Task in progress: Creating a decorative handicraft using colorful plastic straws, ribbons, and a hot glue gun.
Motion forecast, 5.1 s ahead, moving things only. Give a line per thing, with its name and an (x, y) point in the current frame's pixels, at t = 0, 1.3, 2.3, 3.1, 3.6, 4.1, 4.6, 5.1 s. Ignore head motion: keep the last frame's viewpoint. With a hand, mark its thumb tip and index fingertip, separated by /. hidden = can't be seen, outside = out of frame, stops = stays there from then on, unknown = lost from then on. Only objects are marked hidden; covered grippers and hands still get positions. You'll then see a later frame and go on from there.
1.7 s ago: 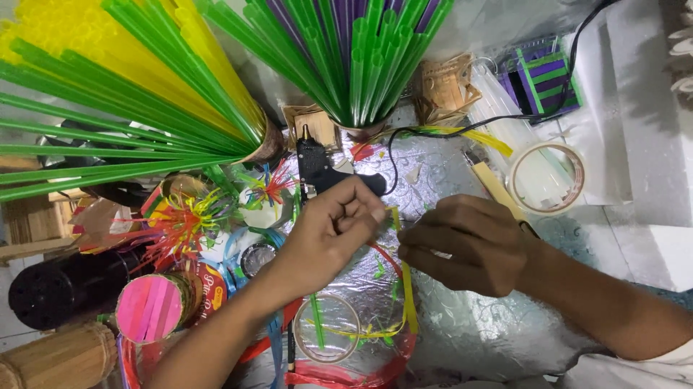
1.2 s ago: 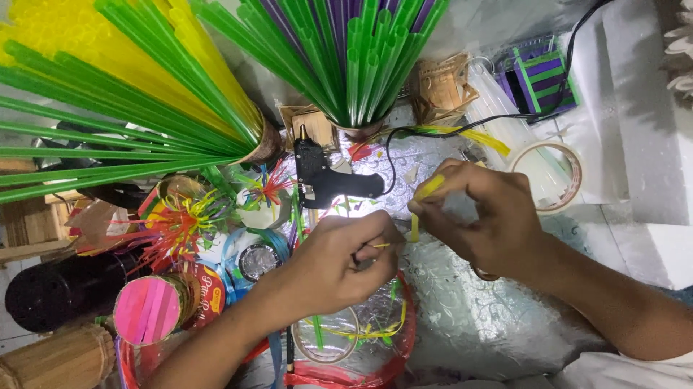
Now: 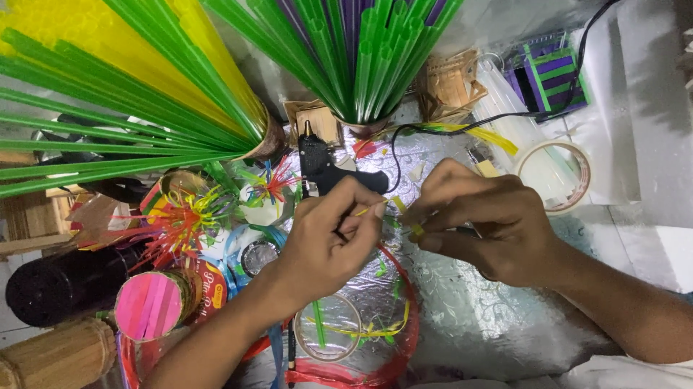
thin yellow ribbon strip: (396, 205) (398, 207) (399, 212) (385, 207) (382, 189) (383, 188) (383, 195) (411, 197)
left hand: (377, 213)/(377, 221) (377, 216)/(387, 194) (378, 208)/(386, 199) (385, 213)/(397, 209) (378, 196)/(385, 200) (376, 197)/(381, 201) (374, 208)/(380, 207) (365, 190)/(375, 185)
right hand: (414, 243)/(418, 237) (405, 237)/(415, 229) (414, 248)/(420, 244) (405, 210)/(406, 200) (401, 202)/(393, 186) (400, 230)/(392, 184) (407, 233)/(397, 194) (500, 203)/(553, 184)

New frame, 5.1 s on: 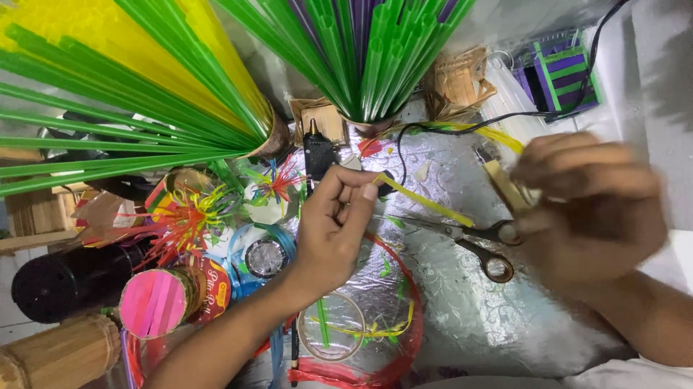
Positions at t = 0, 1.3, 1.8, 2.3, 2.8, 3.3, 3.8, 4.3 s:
thin yellow ribbon strip: (417, 198) (428, 235) (437, 217) (409, 197) (403, 212) (412, 224) (425, 217) (456, 215)
left hand: (371, 190)/(380, 185) (398, 222)/(405, 224) (390, 227)/(404, 222) (393, 223)/(397, 226) (399, 235)/(399, 239) (396, 229)/(402, 233) (401, 225)/(403, 219) (397, 224)/(405, 208)
right hand: (510, 205)/(564, 187) (448, 221)/(418, 211) (420, 227)/(419, 211) (414, 225)/(419, 213) (417, 232)/(419, 225) (419, 238)/(403, 198) (415, 228)/(411, 203) (424, 218)/(416, 209)

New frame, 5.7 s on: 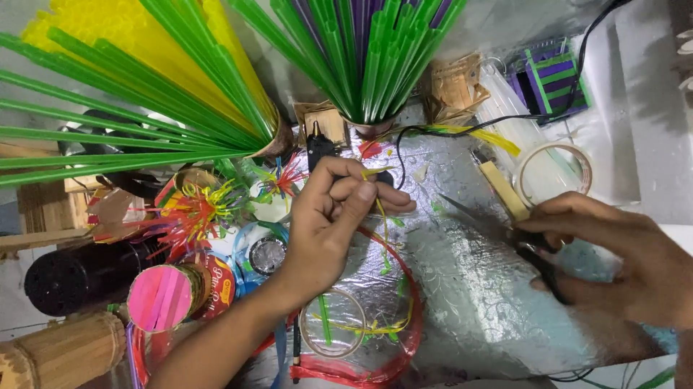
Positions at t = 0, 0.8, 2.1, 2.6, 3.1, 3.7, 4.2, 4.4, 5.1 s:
thin yellow ribbon strip: (378, 194) (392, 183) (402, 207) (405, 190) (393, 181) (397, 190) (420, 203) (422, 201) (397, 196)
black-handled scissors: (507, 236) (444, 213) (426, 216) (425, 216) (413, 205) stops
left hand: (369, 189)/(370, 185) (388, 202)/(388, 194) (399, 210)/(400, 209) (406, 215)/(401, 218) (390, 202)/(392, 207) (394, 203)/(399, 208) (391, 206)/(396, 207) (390, 206)/(395, 209) (397, 207)/(400, 212)
right hand: (550, 279)/(517, 223) (477, 259)/(455, 199) (440, 264)/(435, 211) (441, 260)/(437, 210) (432, 244)/(421, 196) (423, 236)/(421, 199) (435, 227)/(426, 204) (431, 227)/(427, 201) (428, 234)/(428, 202)

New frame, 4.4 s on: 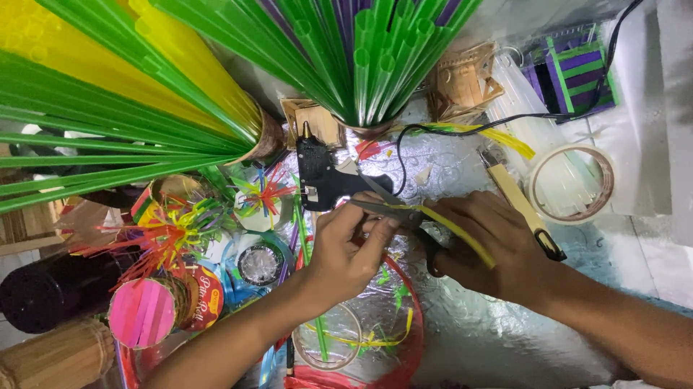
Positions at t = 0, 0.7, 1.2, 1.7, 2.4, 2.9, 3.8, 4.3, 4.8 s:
thin yellow ribbon strip: (423, 211) (395, 206) (396, 200) (398, 195) (404, 204) (406, 204) hidden hidden (453, 345)
black-handled scissors: (412, 218) (414, 221) (417, 222) (418, 226) (419, 226) (421, 227) (455, 213) (483, 211) (483, 211)
black hot glue gun: (326, 178) (326, 178) (326, 178) (326, 178) (326, 178) (326, 178) (326, 178) (326, 178) (352, 225)
left hand: (388, 216)/(393, 219) (395, 218)/(398, 224) (395, 223)/(400, 227) (399, 224)/(403, 225) (399, 226)/(403, 228) (402, 231)/(406, 230) (377, 255)/(387, 268) (430, 320)/(449, 311) (420, 343)/(449, 335)
right hand: (433, 239)/(428, 213) (429, 246)/(430, 213) (440, 239)/(429, 215) (416, 275)/(426, 218) (417, 275)/(426, 217) (424, 287)/(429, 221) (498, 240)/(493, 235) (371, 220)/(356, 163) (377, 239)/(369, 203)

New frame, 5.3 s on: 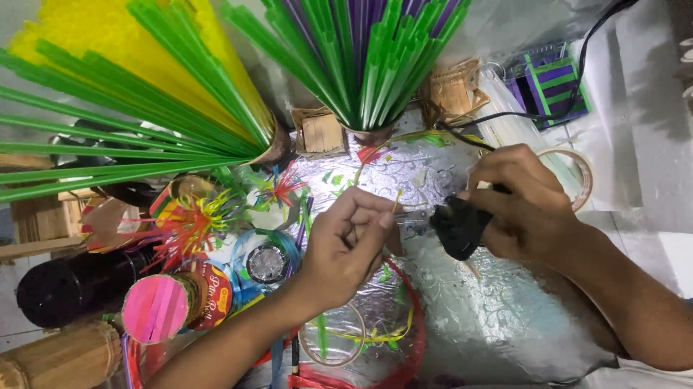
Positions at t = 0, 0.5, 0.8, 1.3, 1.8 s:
thin yellow ribbon strip: (395, 203) (394, 207) (384, 220) (376, 224) (375, 224)
left hand: (388, 219)/(393, 216) (387, 220)/(392, 217) (388, 225)/(393, 222) (386, 226)/(382, 230) (384, 224)/(381, 230)
right hand: (494, 204)/(465, 195) (463, 218)/(449, 195) (457, 214)/(448, 195) (458, 215)/(445, 200) (450, 210)/(445, 194)

